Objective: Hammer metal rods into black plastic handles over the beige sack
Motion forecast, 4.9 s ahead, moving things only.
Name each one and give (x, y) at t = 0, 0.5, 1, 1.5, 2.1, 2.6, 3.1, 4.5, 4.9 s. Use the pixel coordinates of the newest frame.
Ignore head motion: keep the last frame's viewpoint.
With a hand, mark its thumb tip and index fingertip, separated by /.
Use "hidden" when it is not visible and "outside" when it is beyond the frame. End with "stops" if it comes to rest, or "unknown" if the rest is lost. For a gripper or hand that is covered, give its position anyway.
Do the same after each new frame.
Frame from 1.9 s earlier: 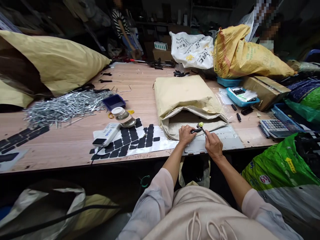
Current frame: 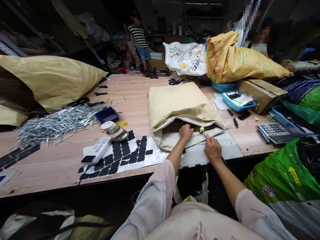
small hammer with yellow-tipped head: (205, 135) (205, 136) (200, 141) (201, 138) (207, 134) (206, 134) (205, 134) (203, 137) (208, 133)
black plastic handle: (194, 129) (190, 139) (190, 139) (190, 138) (196, 161) hidden hidden hidden hidden
left hand: (192, 129)/(191, 129) (190, 140)/(190, 137) (190, 140)/(190, 137) (190, 140)/(190, 137) (195, 162)/(196, 157) unknown
right hand: (208, 141)/(207, 135) (208, 140)/(206, 134) (204, 146)/(202, 139) (204, 143)/(202, 136) (210, 140)/(208, 133) (209, 140)/(208, 133) (209, 140)/(208, 134) (206, 142)/(204, 136) (210, 139)/(209, 132)

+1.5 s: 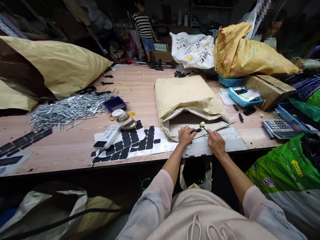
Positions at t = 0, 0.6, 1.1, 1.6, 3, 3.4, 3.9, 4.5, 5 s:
small hammer with yellow-tipped head: (206, 130) (212, 127) (210, 127) (210, 127) (208, 129) (212, 126) (211, 126) (212, 127) (209, 129)
black plastic handle: (195, 131) (201, 151) hidden hidden hidden hidden hidden hidden hidden
left hand: (196, 132)/(195, 130) (200, 152)/(201, 148) unknown
right hand: (209, 135)/(207, 129) (214, 132)/(213, 126) (214, 133)/(213, 127) (213, 133)/(212, 127) (211, 134)/(209, 128) (215, 132)/(214, 126) (214, 132)/(213, 126) (214, 132)/(213, 126) (212, 133)/(210, 127)

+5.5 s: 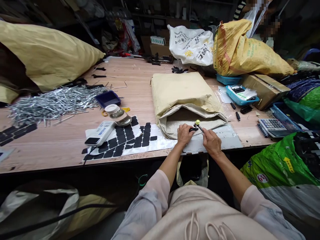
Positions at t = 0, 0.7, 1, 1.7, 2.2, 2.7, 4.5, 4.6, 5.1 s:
small hammer with yellow-tipped head: (202, 130) (207, 126) (206, 127) (200, 130) (199, 129) (201, 129) (201, 130) (202, 130) (206, 130)
left hand: (194, 131)/(193, 128) (194, 130)/(194, 129) (194, 130)/(195, 129) (195, 132)/(197, 131) (194, 131)/(197, 129) (194, 129)/(197, 128) (187, 119)/(186, 121) (187, 121)/(188, 122) (187, 130)/(189, 127)
right hand: (204, 134)/(202, 128) (209, 129)/(208, 124) (206, 131)/(206, 125) (198, 133)/(197, 132) (198, 129)/(197, 130) (202, 129)/(201, 128) (204, 133)/(202, 130) (204, 133)/(203, 129) (210, 135)/(210, 134)

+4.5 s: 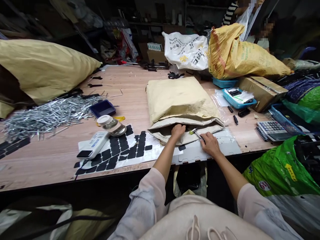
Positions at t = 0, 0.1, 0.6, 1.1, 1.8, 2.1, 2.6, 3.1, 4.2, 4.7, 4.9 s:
small hammer with yellow-tipped head: (198, 136) (199, 136) (203, 136) (204, 139) (203, 138) (203, 137) (199, 138) (207, 132) (206, 132) (200, 140) (199, 141)
black plastic handle: hidden hidden (188, 135) (192, 137) (193, 135) (194, 135) (191, 135) (197, 145) hidden hidden hidden
left hand: (184, 125)/(183, 127) (184, 127)/(185, 128) (184, 137)/(186, 133) (193, 139)/(192, 135) (194, 138)/(194, 136) (194, 138)/(194, 136) (194, 137)/(194, 135) (196, 147)/(196, 144) (192, 141)/(193, 136) stops
right hand: (201, 140)/(200, 136) (202, 140)/(201, 135) (208, 142)/(208, 140) (208, 146)/(205, 137) (207, 146)/(203, 137) (208, 146)/(203, 136) (205, 146)/(200, 137) (211, 138)/(208, 130) (210, 139)/(208, 130) (205, 148)/(201, 138) (204, 149)/(200, 140)

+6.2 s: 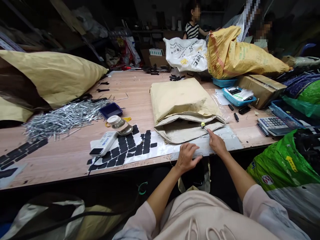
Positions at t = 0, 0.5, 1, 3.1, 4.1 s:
small hammer with yellow-tipped head: (206, 130) (207, 129) (205, 134) (205, 128) (198, 134)
black plastic handle: hidden (194, 127) (194, 135) hidden hidden
left hand: (200, 156)/(200, 148) (193, 129)/(193, 127) (195, 137)/(193, 135) (188, 127)/(187, 126) (193, 135)/(193, 133)
right hand: (211, 136)/(209, 129) (211, 137)/(208, 129) (210, 141)/(206, 133) (209, 134)/(207, 127) (203, 143)/(199, 134)

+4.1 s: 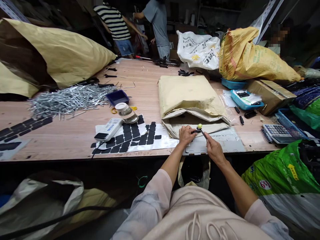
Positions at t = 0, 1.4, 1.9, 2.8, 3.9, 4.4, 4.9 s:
small hammer with yellow-tipped head: (203, 133) (209, 127) (209, 128) (202, 133) (210, 127) stops
right hand: (207, 141)/(204, 133) (212, 136)/(211, 127) (213, 135)/(211, 128) (206, 139)/(202, 132) (214, 135)/(212, 127) stops

